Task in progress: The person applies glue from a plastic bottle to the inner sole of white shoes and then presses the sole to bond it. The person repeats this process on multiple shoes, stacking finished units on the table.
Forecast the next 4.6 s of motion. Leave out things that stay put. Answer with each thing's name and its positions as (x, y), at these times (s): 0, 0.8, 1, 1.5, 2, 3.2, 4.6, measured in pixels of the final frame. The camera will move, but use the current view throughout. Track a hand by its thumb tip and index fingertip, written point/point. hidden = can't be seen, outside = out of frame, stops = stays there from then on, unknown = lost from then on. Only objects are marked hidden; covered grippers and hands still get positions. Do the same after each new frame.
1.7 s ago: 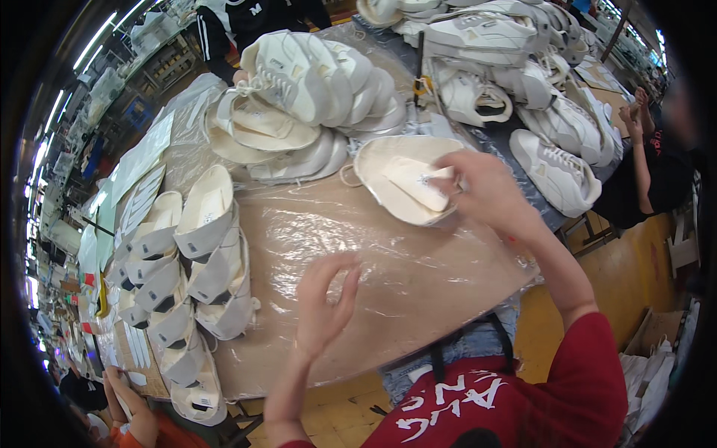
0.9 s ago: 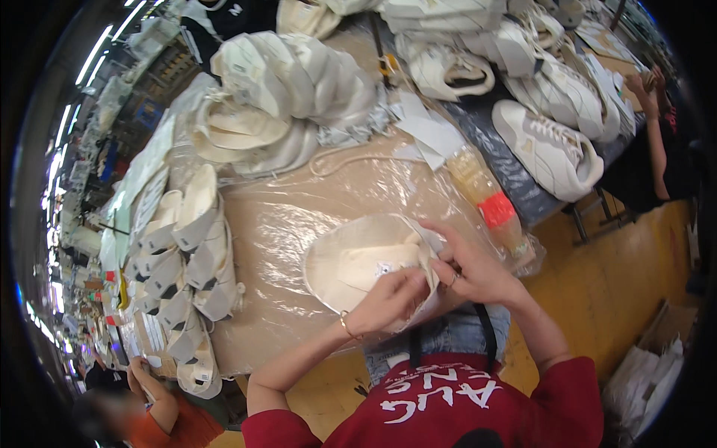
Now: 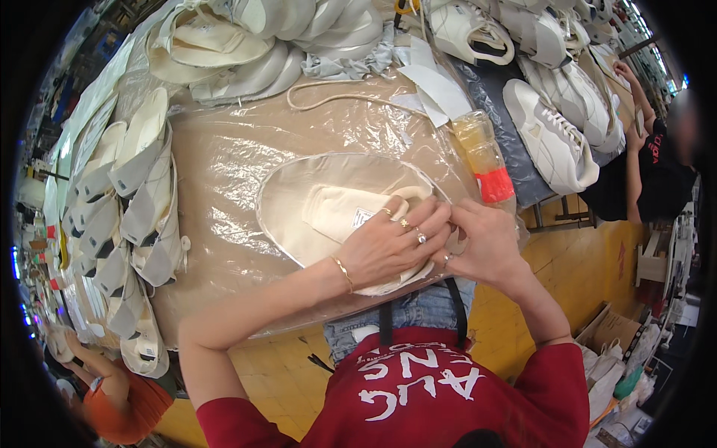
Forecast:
white shoe upper: (353, 222) (368, 236) (363, 236) (365, 235) (370, 234) (378, 224) (374, 227)
plastic glue bottle with red label: (487, 168) (487, 168) (487, 168) (487, 168) (487, 168) (509, 108) (438, 206)
left hand: (425, 250)/(441, 225) (430, 275)/(435, 219) (428, 272)/(437, 216) (444, 278)/(447, 217) (429, 273)/(438, 217) (433, 270)/(440, 213) (430, 252)/(437, 205)
right hand: (443, 244)/(439, 210) (468, 259)/(455, 210) (459, 275)/(449, 243) (466, 278)/(451, 243) (466, 269)/(462, 235) (495, 169)/(499, 91) (413, 243)/(422, 231)

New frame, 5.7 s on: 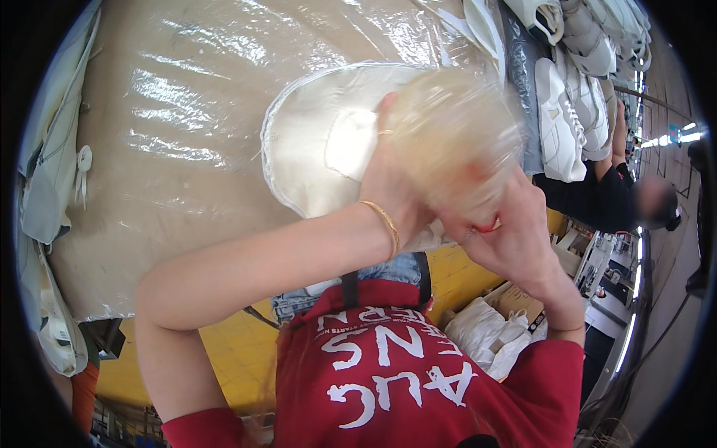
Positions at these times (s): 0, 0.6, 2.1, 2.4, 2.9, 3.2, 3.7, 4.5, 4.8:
white shoe upper: (367, 155) (379, 155) (378, 160) (382, 154) (388, 151) (390, 150) (392, 152) (397, 153) (399, 154)
plastic glue bottle with red label: (459, 151) (473, 228) (490, 165) (431, 219) (441, 227) (464, 193) (461, 122) (481, 135) (503, 140)
left hand: (442, 202)/(455, 150) (434, 201)/(454, 147) (459, 204)/(476, 151) (454, 204)/(463, 156) (449, 181)/(459, 142) (433, 188)/(454, 145) (450, 194)/(457, 136) (448, 201)/(457, 153) (447, 197)/(457, 151)
right hand: (447, 217)/(458, 164) (473, 204)/(473, 195) (446, 226)/(459, 176) (469, 199)/(468, 152) (476, 201)/(472, 172) (473, 161)/(468, 154) (453, 181)/(468, 138) (482, 183)/(488, 145) (472, 185)/(497, 137)

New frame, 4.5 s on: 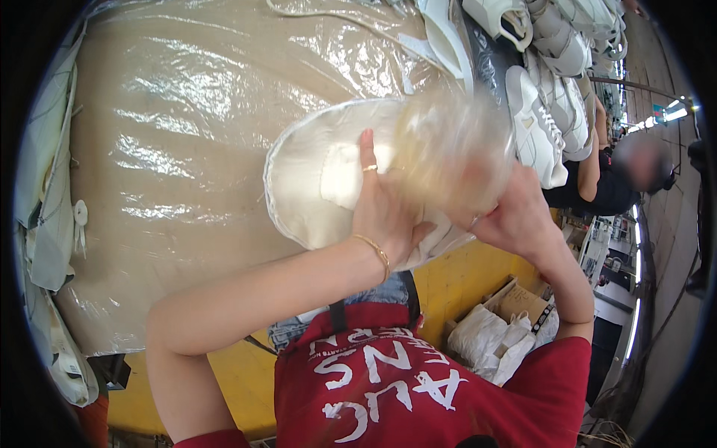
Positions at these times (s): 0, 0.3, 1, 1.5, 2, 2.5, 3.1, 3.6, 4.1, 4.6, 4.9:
white shoe upper: (372, 183) (375, 183) (353, 176) (335, 163) (326, 165) (326, 165) (326, 166) (276, 155) (292, 177) (306, 192) (314, 195)
plastic glue bottle with red label: (450, 159) (473, 162) (497, 137) (498, 130) (484, 149) stops
left hand: (425, 226)/(431, 177) (424, 221)/(431, 175) (414, 224)/(415, 169) (377, 230)/(390, 181) (244, 223)/(230, 186) (248, 207)/(215, 166) (268, 205)/(260, 185) (189, 186)/(181, 157) (171, 181)/(175, 153) (203, 174)/(215, 154) (200, 201)/(233, 160)
right hand: (453, 208)/(456, 170) (443, 212)/(464, 162) (506, 163)/(518, 116) (519, 145)/(527, 120) (621, 401)/(623, 419) (619, 395)/(623, 414) (634, 379)/(642, 395) (474, 151)/(446, 128) (441, 126)/(368, 120) (415, 136)/(346, 140) (384, 127)/(342, 134)

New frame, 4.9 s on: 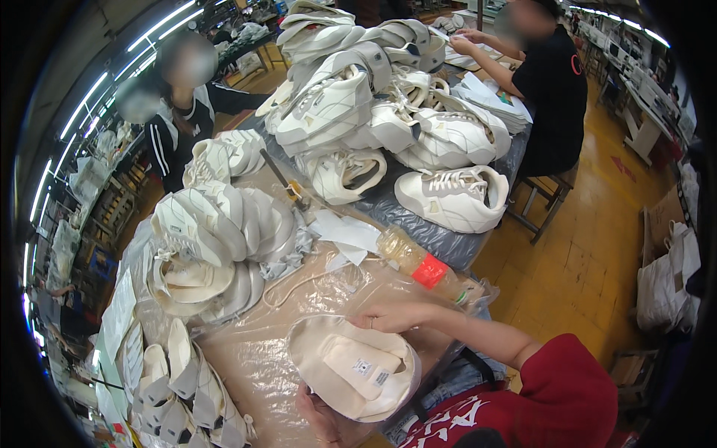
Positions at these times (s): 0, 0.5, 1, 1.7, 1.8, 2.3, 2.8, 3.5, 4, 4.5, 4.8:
white shoe upper: (353, 367) (326, 357) (254, 306) (163, 322) (172, 328) (168, 339) stops
white shoe upper: (193, 279) (193, 279) (193, 279) (193, 279) (193, 279) (193, 279) (205, 271) (141, 207) (329, 331) (336, 340) (338, 340)
white shoe upper: (181, 302) (181, 302) (181, 302) (181, 302) (181, 302) (181, 302) (181, 302) (149, 253) (312, 388) (325, 397) (329, 398)
left hand: (297, 394)/(309, 373) (286, 403)/(294, 384) (349, 418)/(330, 412) (359, 415)/(353, 413) (359, 415)/(353, 413) (356, 420)/(351, 419) (352, 420)/(349, 418) (349, 423)/(345, 421) (265, 385)/(285, 368) (302, 404)/(305, 389) (306, 406)/(302, 390)
right hand: (350, 321)/(353, 328) (323, 301)/(323, 303) (248, 249)/(244, 262) (151, 283)/(171, 288) (159, 293)/(180, 294) (154, 269)/(157, 251) (193, 307)/(174, 288) (156, 183)/(154, 179) (390, 367)/(374, 360) (353, 399)/(345, 375) (354, 402)/(352, 378)

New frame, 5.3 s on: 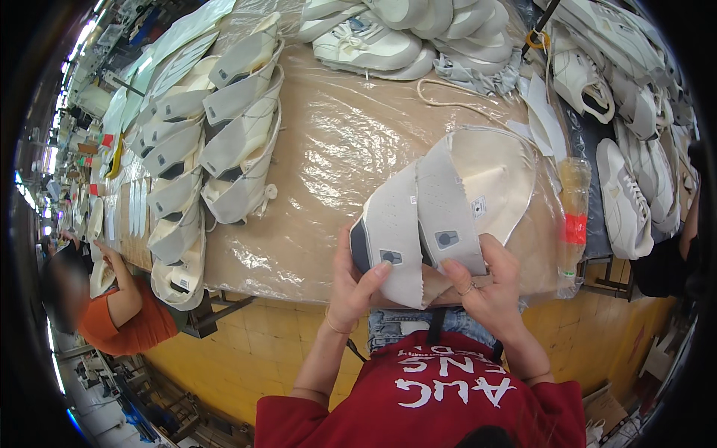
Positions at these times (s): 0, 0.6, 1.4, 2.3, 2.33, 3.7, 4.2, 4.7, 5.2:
white shoe upper: (476, 199) (518, 208) (490, 239) (441, 246) (442, 246) (436, 246) (451, 239) (451, 245) (469, 225)
white shoe upper: (394, 233) (317, 164) (337, 172) stops
left hand: (386, 262)/(367, 216) (265, 202)/(256, 185) (489, 316)/(482, 304) (491, 258)/(483, 247) (491, 258)/(482, 248) (484, 255)/(479, 246) (492, 262)/(513, 239) (481, 268)/(498, 245) (499, 234)/(519, 210)
right hand: (442, 270)/(458, 252) (530, 293)/(535, 279) (528, 293)/(552, 269) (502, 239)/(503, 232) (502, 237)/(503, 229) (511, 258)/(516, 239) (533, 251)/(528, 218) (543, 261)/(537, 231) (542, 274)/(549, 269)

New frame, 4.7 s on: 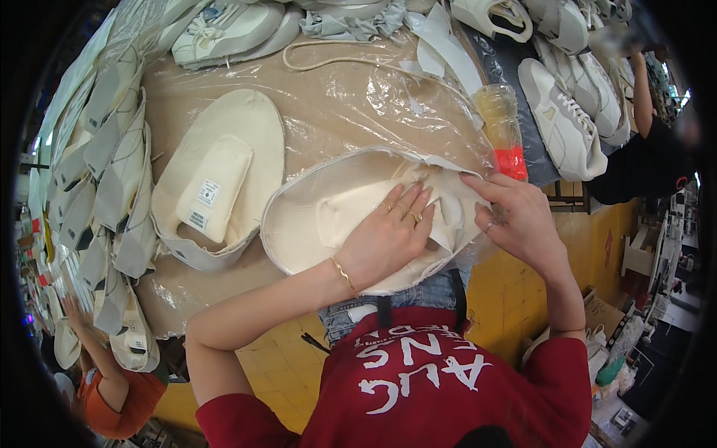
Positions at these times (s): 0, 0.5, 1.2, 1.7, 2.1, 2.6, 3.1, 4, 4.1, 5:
plastic glue bottle with red label: (503, 137) (503, 137) (503, 137) (503, 137) (503, 137) (503, 137) (505, 141) (397, 71) (393, 79) (446, 129)
white shoe upper: (370, 218) (385, 189) (389, 187) (376, 189) (383, 180) (381, 179) (385, 179) (395, 181) (394, 181) (399, 177)
left hand: (411, 234)/(423, 204) (421, 192)/(437, 158) (468, 194)/(438, 154) (450, 201)/(436, 166) (457, 197)/(440, 155) (451, 202)/(442, 154) (455, 199)/(450, 140) (461, 209)/(456, 154) (461, 207)/(454, 154) (455, 187)/(453, 153)
right hand: (481, 210)/(465, 178) (485, 223)/(491, 216) (469, 222)/(476, 171) (466, 188)/(457, 167) (484, 148)/(475, 131) (505, 140)/(529, 106) (492, 146)/(520, 118) (403, 148)/(400, 91) (401, 148)/(393, 81) (427, 175)/(455, 118)

